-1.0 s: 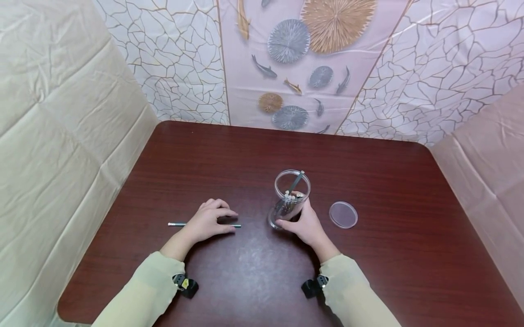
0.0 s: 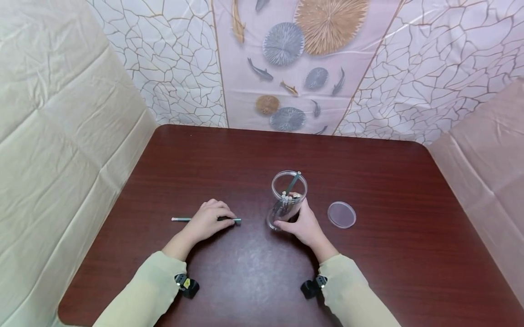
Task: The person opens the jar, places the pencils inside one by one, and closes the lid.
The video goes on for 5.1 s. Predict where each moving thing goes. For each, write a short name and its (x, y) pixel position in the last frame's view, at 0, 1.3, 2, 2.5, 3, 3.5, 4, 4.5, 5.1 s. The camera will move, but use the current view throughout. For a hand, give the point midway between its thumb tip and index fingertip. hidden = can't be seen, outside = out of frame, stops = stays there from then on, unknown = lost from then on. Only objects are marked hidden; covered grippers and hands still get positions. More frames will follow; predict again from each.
green pencil: (206, 220) (228, 195) (230, 188) (234, 182) (233, 169) (241, 164) (261, 172) (271, 180) (278, 190)
left hand: (241, 221) (235, 178) (231, 168) (223, 160) (213, 151) (224, 149) (255, 162) (271, 176) (283, 186)

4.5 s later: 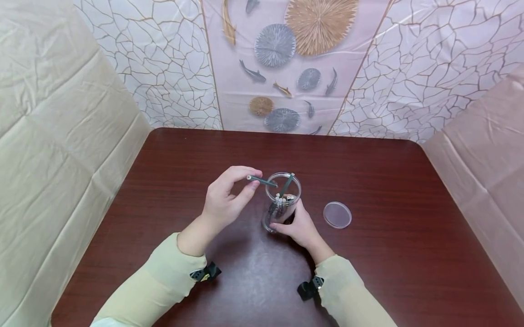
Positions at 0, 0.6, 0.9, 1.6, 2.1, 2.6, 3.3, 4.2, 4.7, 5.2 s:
green pencil: (263, 182) (270, 192) (271, 197) (272, 201) (271, 203) (271, 203) (271, 203) hidden hidden hidden
left hand: (263, 177) (275, 188) (278, 192) (281, 194) (278, 191) (273, 190) (273, 193) (283, 198) (290, 197) (289, 198)

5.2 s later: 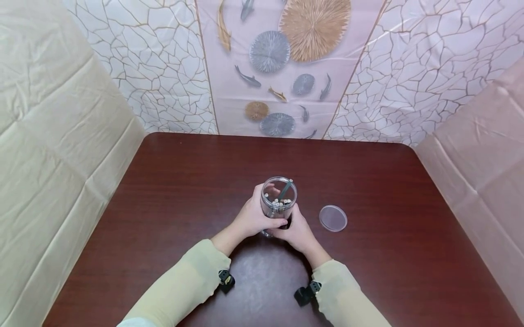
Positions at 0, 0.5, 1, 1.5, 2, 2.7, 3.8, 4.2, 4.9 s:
round clear plastic lid: (333, 218) (333, 218) (333, 218) (333, 218) (333, 218) (333, 218) (331, 220) (326, 215) (320, 194)
right hand: (279, 214) (278, 214) (278, 214) (290, 212) (310, 209) (326, 211) (331, 213) (327, 209) (321, 186)

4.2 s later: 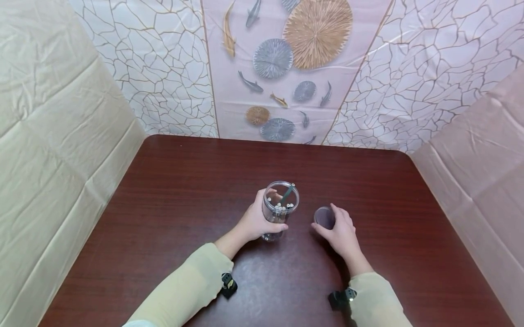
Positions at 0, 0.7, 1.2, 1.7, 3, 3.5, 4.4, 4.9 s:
round clear plastic lid: (327, 219) (322, 198) (307, 187) (299, 186) (298, 187) (287, 191) (279, 194) (280, 194)
right hand: (326, 213) (322, 191) (305, 181) (296, 180) (296, 180) (285, 187) (275, 192) (276, 192)

